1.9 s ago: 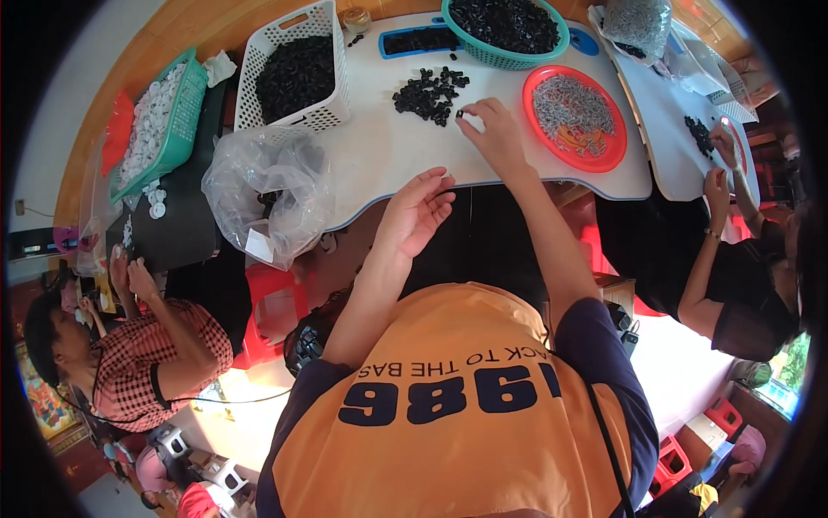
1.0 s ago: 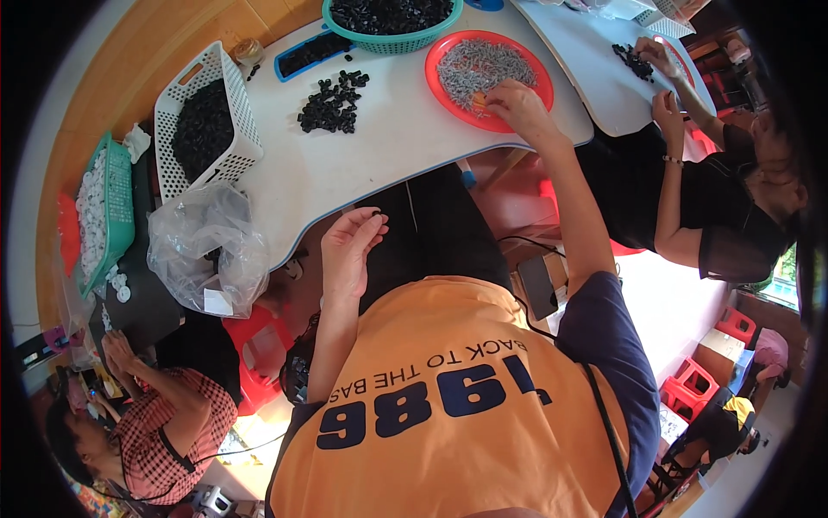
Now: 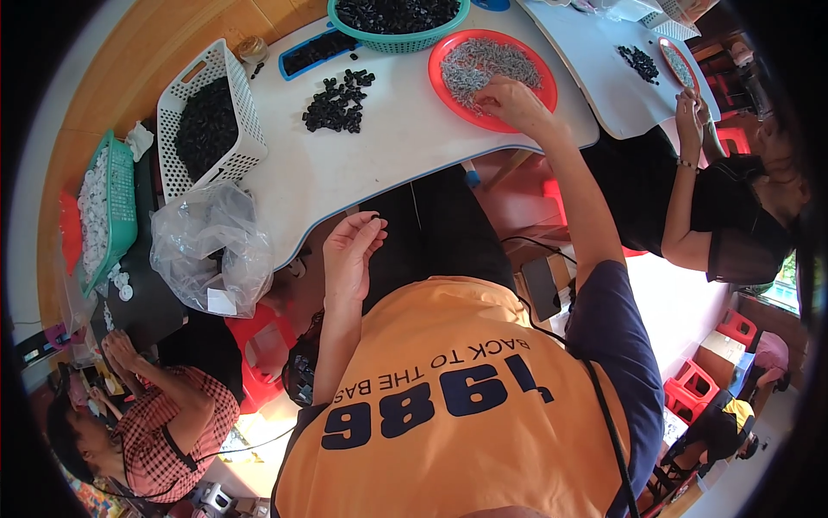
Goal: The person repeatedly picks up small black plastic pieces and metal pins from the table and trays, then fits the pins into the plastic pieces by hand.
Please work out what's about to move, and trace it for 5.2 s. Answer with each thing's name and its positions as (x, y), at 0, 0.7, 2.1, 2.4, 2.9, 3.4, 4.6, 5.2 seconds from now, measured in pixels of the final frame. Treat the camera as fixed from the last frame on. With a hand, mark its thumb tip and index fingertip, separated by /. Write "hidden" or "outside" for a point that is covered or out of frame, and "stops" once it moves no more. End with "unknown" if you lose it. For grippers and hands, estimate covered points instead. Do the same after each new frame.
small black plastic housing: (375, 216) (359, 216) (281, 291) (253, 275) (225, 273) (224, 277) (249, 309) (253, 314)
small silver metal pin: hidden hidden (283, 290) (254, 274) (225, 271) (225, 275) hidden hidden
small black plastic insert: hidden hidden hidden hidden (248, 168) (224, 281) (251, 309) (252, 312)
left hand: (370, 235)/(370, 228) (356, 235)/(355, 228) (287, 309)/(282, 299) (259, 293)/(254, 279) (230, 289)/(225, 276) (223, 293)/(223, 281) (245, 318)/(248, 303) (249, 326)/(252, 317)
right hand: (482, 116)/(476, 110) (473, 116)/(471, 109) (284, 303)/(279, 286) (272, 214)/(271, 210) (256, 181)/(254, 174) (230, 290)/(225, 279) (256, 329)/(245, 314) (260, 330)/(248, 316)

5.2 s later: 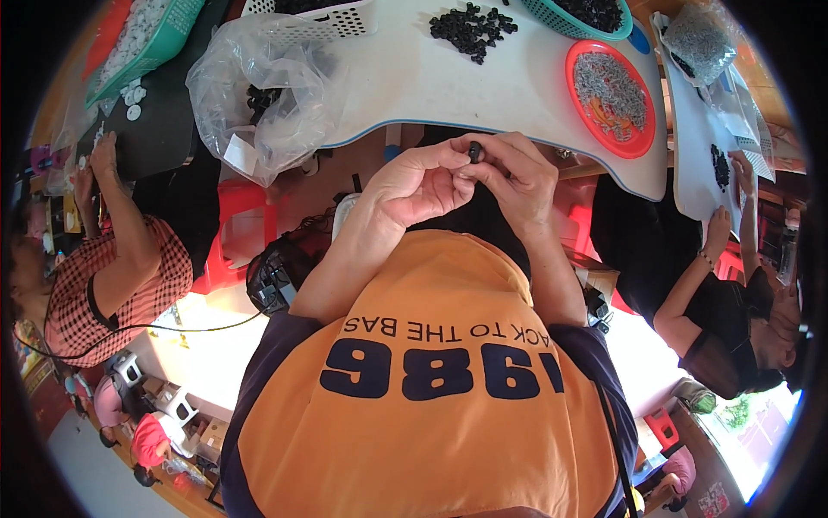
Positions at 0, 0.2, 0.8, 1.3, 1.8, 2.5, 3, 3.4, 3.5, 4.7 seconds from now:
small black plastic housing: (475, 153) (489, 160) (482, 180) hidden hidden hidden hidden hidden hidden hidden
small black plastic housing: hidden hidden hidden hidden hidden (665, 88) (663, 198) (651, 194) (653, 192) (637, 150)
left hand: (452, 165)/(462, 155) (465, 173)/(472, 164) (459, 182)/(465, 178) outside (591, 48)/(591, 42) (659, 100)/(656, 89) (653, 202)/(655, 198) (641, 199)/(642, 195) (642, 198)/(642, 193) (619, 154)/(625, 147)
right hand: (459, 181)/(464, 149) (470, 187)/(477, 154) (461, 206)/(467, 177) (556, 209)/(572, 147) (653, 219)/(653, 192) (710, 223)/(711, 211) (699, 177)/(699, 171) (690, 168)/(690, 165) (691, 165)/(690, 162) (657, 170)/(660, 160)

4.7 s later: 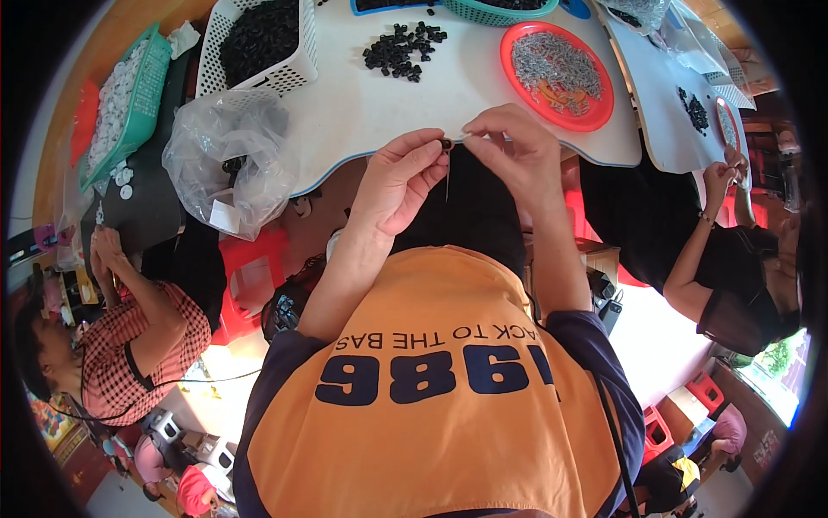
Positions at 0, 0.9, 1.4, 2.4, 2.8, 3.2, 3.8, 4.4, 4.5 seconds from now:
small black plastic housing: (446, 144) (329, 160) (288, 144) (315, 156) (307, 164) (313, 172) (313, 175) (331, 204) (333, 206)
small silver metal pin: (459, 140) (329, 149) (289, 138) (316, 149) hidden hidden hidden hidden hidden
small black plastic insert: hidden hidden (355, 49) (324, 152) (312, 164) (317, 172) (316, 177) (334, 205) (335, 208)
left hand: (421, 159)/(429, 148) (312, 182)/(322, 164) (275, 165)/(284, 150) (301, 175)/(310, 162) (292, 180)/(303, 166) (296, 188)/(308, 174) (297, 191)/(310, 176) (318, 216)/(330, 192) (319, 217)/(333, 195)
right hand: (465, 157)/(464, 144) (388, 99)/(386, 88) (358, 66)/(358, 60) (326, 172)/(323, 160) (314, 184)/(312, 171) (318, 192)/(318, 180) (316, 199)/(316, 187) (323, 233)/(318, 209) (325, 233)/(320, 212)

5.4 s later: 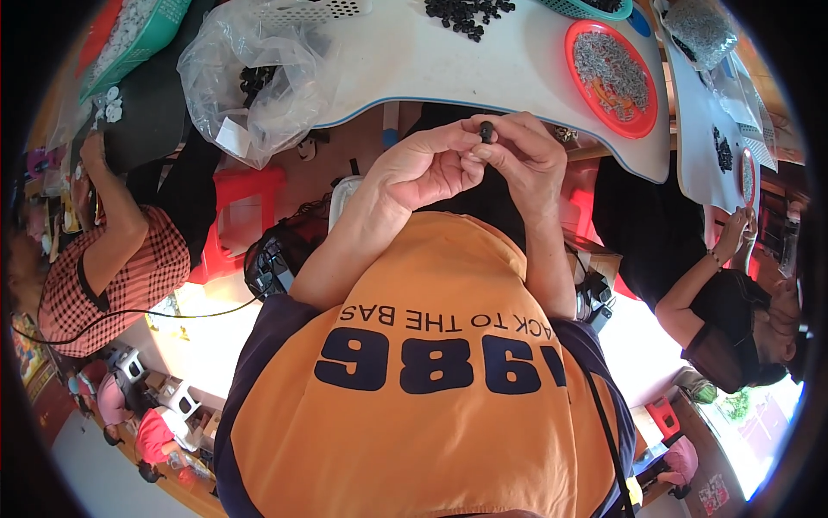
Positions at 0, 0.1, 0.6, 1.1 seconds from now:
small black plastic housing: (486, 132) (479, 132) (442, 129) (481, 118)
small black plastic insert: (486, 128) (479, 129) (442, 126) (482, 113)
left hand: (462, 144)/(474, 139) (455, 143)/(466, 139) (426, 138)/(436, 139) (461, 129)/(475, 120)
right hand: (467, 162)/(472, 131) (460, 162)/(464, 132) (424, 158)/(428, 127) (464, 146)/(470, 113)

